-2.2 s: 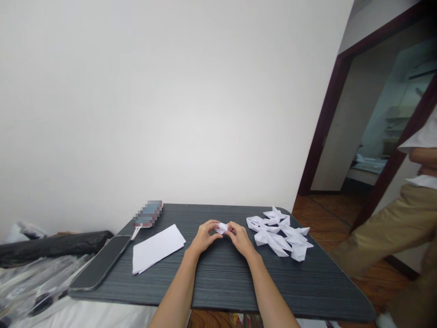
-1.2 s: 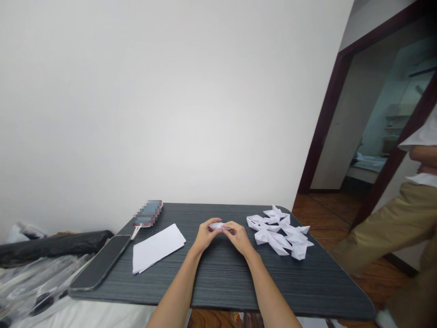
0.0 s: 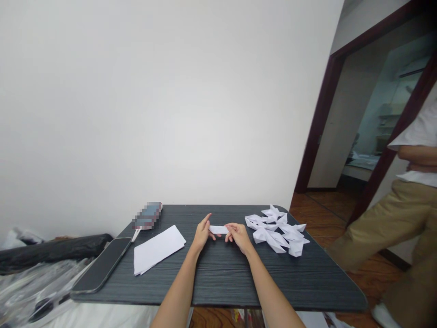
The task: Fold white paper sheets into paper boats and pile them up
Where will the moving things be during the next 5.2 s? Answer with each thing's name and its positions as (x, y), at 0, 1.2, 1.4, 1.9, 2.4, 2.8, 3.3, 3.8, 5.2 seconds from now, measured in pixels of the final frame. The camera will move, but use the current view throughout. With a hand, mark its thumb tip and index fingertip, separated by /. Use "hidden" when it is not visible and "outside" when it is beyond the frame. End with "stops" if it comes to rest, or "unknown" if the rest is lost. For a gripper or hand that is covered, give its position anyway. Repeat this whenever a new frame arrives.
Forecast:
white paper boat: (218, 230) (250, 224) stops
left hand: (211, 220)/(212, 214) (181, 252)/(180, 234) (175, 257)/(172, 243) (179, 251)/(174, 246) (177, 243)/(177, 238) (180, 242)/(171, 234) (181, 243)/(173, 230) (179, 245)/(175, 229) (179, 246)/(177, 227)
right hand: (227, 225)/(223, 227) (239, 237)/(230, 230) (239, 238)/(230, 232) (240, 240)/(236, 236) (239, 240)/(235, 236) (239, 240)/(234, 236) (239, 241)/(235, 237) (240, 240)/(235, 236) (179, 235)/(175, 233)

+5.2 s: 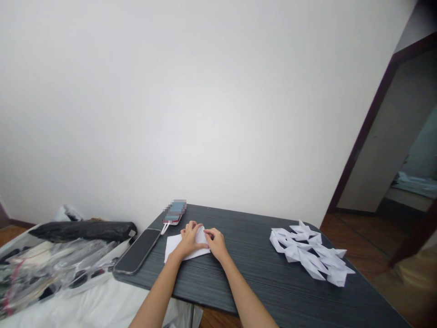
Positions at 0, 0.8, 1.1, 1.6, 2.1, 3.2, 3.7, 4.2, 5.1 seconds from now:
white paper sheet: (188, 242) (198, 231) (241, 227) (247, 228) (247, 228) (251, 223) (249, 237) stops
left hand: (207, 244)/(204, 226) (203, 207)/(206, 207) (231, 206)/(232, 204) (237, 223)/(239, 224) (240, 224)/(241, 223) (246, 226)/(249, 225) (249, 223)/(249, 222) (248, 222)/(248, 222) (247, 222)/(247, 226)
right hand: (207, 234)/(203, 231) (225, 218)/(212, 219) (248, 227)/(239, 226) (255, 225)/(249, 225) (255, 228)/(250, 226) (260, 223)/(257, 222) (254, 226)/(251, 226) (255, 224)/(252, 226) (255, 223)/(251, 219)

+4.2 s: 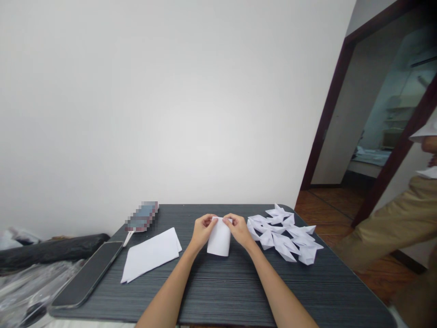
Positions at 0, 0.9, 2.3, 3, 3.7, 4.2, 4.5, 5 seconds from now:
white paper sheet: (219, 237) (220, 237) (211, 224) (220, 233) (211, 227) (221, 226) (221, 223) (222, 229)
left hand: (217, 220)/(218, 219) (216, 220)/(217, 223) (201, 213)/(203, 216) (212, 220)/(214, 218) (201, 215)/(204, 217) (211, 221)/(213, 222) (213, 222)/(214, 221) (212, 224)/(216, 221)
right hand: (225, 219)/(222, 222) (224, 219)/(222, 215) (220, 229)/(218, 235) (221, 223)/(223, 234) (229, 218)/(227, 227) (225, 224)/(225, 227) (225, 222)/(222, 220) (225, 228)/(220, 223)

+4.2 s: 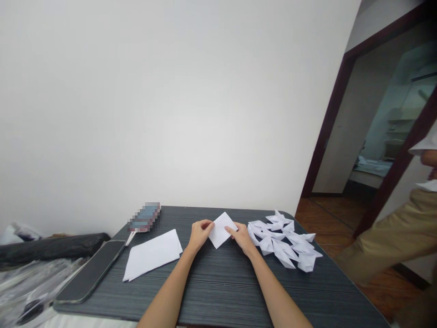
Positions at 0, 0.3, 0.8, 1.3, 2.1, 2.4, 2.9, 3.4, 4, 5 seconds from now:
white paper sheet: (222, 230) (223, 226) (223, 232) (226, 231) (225, 233) (227, 232) (225, 233) (227, 229) (229, 241) (223, 232)
left hand: (212, 224)/(214, 225) (215, 225)/(215, 224) (214, 227)/(218, 224) (219, 225)/(221, 234) (219, 225)/(221, 227) (219, 226)/(221, 224) (216, 224)/(219, 224) (220, 227)/(222, 234) (223, 237)/(223, 246) (216, 226)/(220, 224)

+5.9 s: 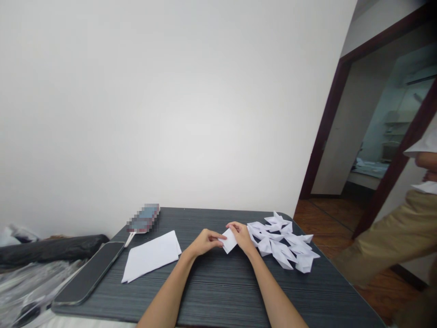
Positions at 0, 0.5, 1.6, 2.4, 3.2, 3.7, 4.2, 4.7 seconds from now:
white paper sheet: (229, 240) (224, 228) (226, 230) (224, 234) (224, 232) (222, 228) (224, 235) (224, 236)
left hand: (223, 244)/(226, 239) (219, 229)/(223, 227) (220, 229)/(221, 227) (221, 232)/(221, 223) (217, 234)/(223, 228) (215, 230)/(221, 229) (220, 232)/(223, 236) (217, 228)/(221, 232)
right hand: (230, 225)/(226, 227) (227, 228)/(225, 229) (228, 225)/(231, 229) (225, 231)/(226, 226) (227, 232)/(226, 231) (231, 233)/(225, 227) (224, 233)/(221, 227) (225, 233)/(220, 232)

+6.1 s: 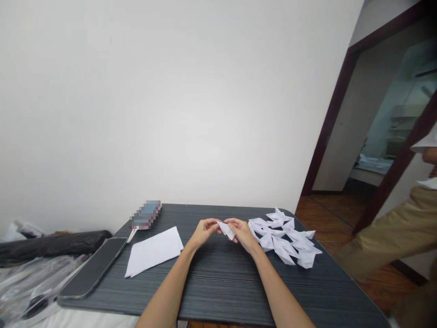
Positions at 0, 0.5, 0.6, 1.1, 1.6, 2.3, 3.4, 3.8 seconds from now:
white paper sheet: (226, 230) (224, 230) (223, 232) (223, 238) (224, 234) (225, 235) (223, 234) (222, 234)
left hand: (219, 224)/(223, 223) (219, 225)/(220, 225) (219, 225)/(219, 225) (222, 242)/(226, 236) (224, 240)/(228, 237) (224, 242)/(227, 239) (225, 241)/(227, 239) (217, 237)/(221, 238)
right hand: (229, 223)/(224, 224) (225, 229)/(223, 225) (225, 230)/(224, 227) (228, 234)/(225, 233) (227, 238)/(223, 237) (226, 242)/(222, 237) (226, 236)/(223, 239) (228, 236)/(226, 239)

